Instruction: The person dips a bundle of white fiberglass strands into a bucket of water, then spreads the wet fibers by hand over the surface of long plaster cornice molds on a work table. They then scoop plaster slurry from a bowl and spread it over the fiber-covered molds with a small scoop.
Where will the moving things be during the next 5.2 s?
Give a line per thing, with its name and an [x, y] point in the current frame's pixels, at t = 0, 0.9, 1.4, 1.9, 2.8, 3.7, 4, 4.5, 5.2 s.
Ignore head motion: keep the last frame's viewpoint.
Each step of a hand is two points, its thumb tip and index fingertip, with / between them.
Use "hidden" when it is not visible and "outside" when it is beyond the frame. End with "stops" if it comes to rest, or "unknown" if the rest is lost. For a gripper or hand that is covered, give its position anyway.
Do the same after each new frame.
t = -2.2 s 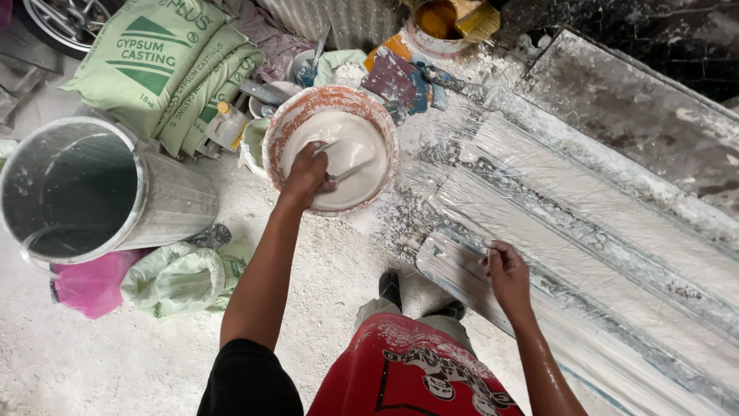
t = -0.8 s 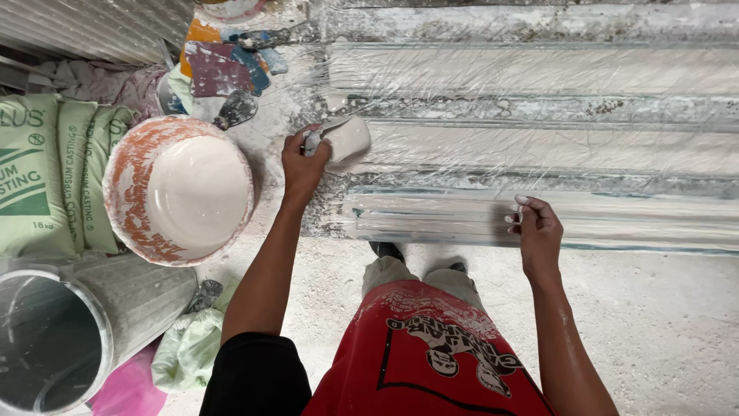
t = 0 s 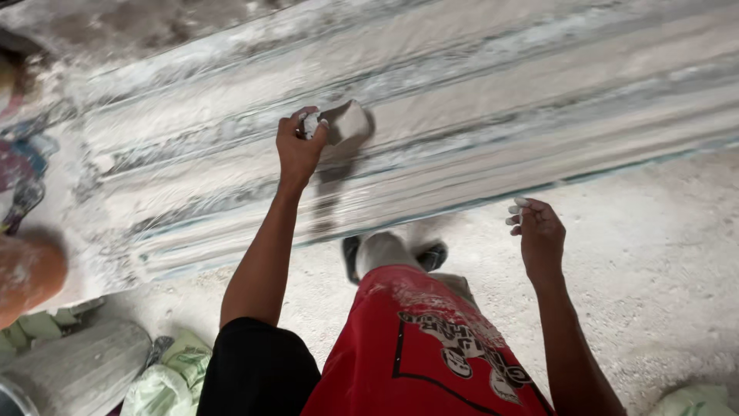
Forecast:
small white plastic scoop: [342, 124] outside outside outside outside [516, 78] [324, 128] [12, 230] [39, 272]
left hand: [325, 122]/[318, 108] outside outside outside outside [538, 101]/[517, 78] [370, 139]/[343, 121] [27, 241]/outside [18, 269]/[26, 271]
right hand: [523, 210]/[519, 202] outside outside outside outside [584, 67]/[572, 63] [426, 95]/[417, 92] [279, 121]/[276, 123] [202, 159]/[201, 158]

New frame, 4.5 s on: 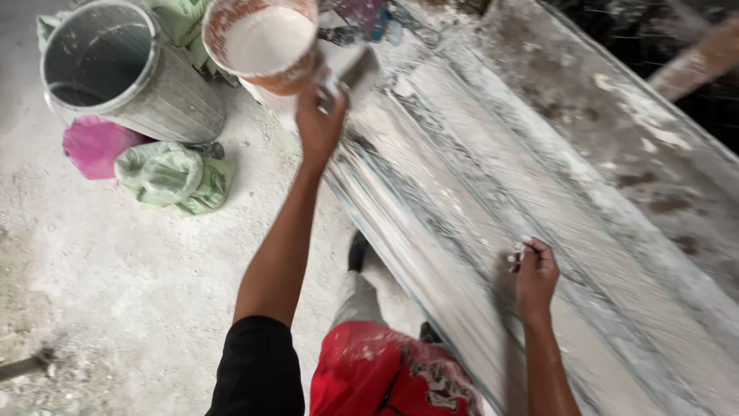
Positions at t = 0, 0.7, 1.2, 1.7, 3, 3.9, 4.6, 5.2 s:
small white plastic scoop: [351, 76] [293, 79] [323, 13] [441, 73] [602, 240] outside outside outside
left hand: [345, 90]/[327, 70] [293, 65]/[289, 67] [291, 13]/[305, 10] [426, 58]/[433, 58] [602, 226]/[608, 212] outside outside outside
right hand: [529, 239]/[524, 235] [460, 183]/[459, 180] [478, 199]/[477, 194] [504, 263]/[506, 257] outside outside outside outside

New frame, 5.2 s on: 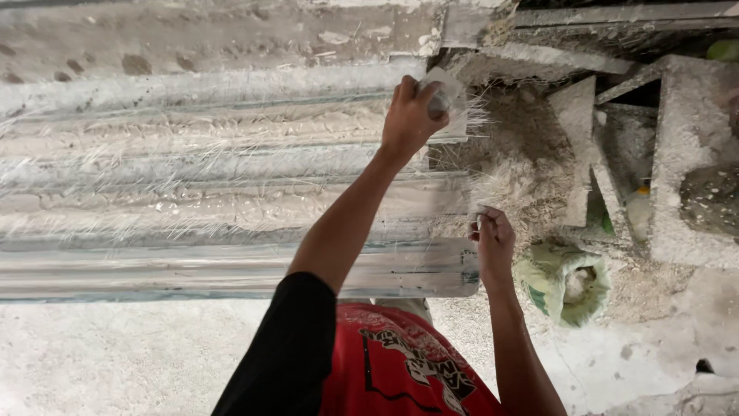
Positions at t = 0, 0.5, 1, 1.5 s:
small white plastic scoop: [441, 94] [286, 92] [61, 207] outside
left hand: [446, 115]/[440, 79] [312, 119]/[292, 90] [52, 229]/[62, 216] outside
right hand: [482, 217]/[477, 212] [434, 193]/[429, 187] [203, 202]/[200, 198] outside

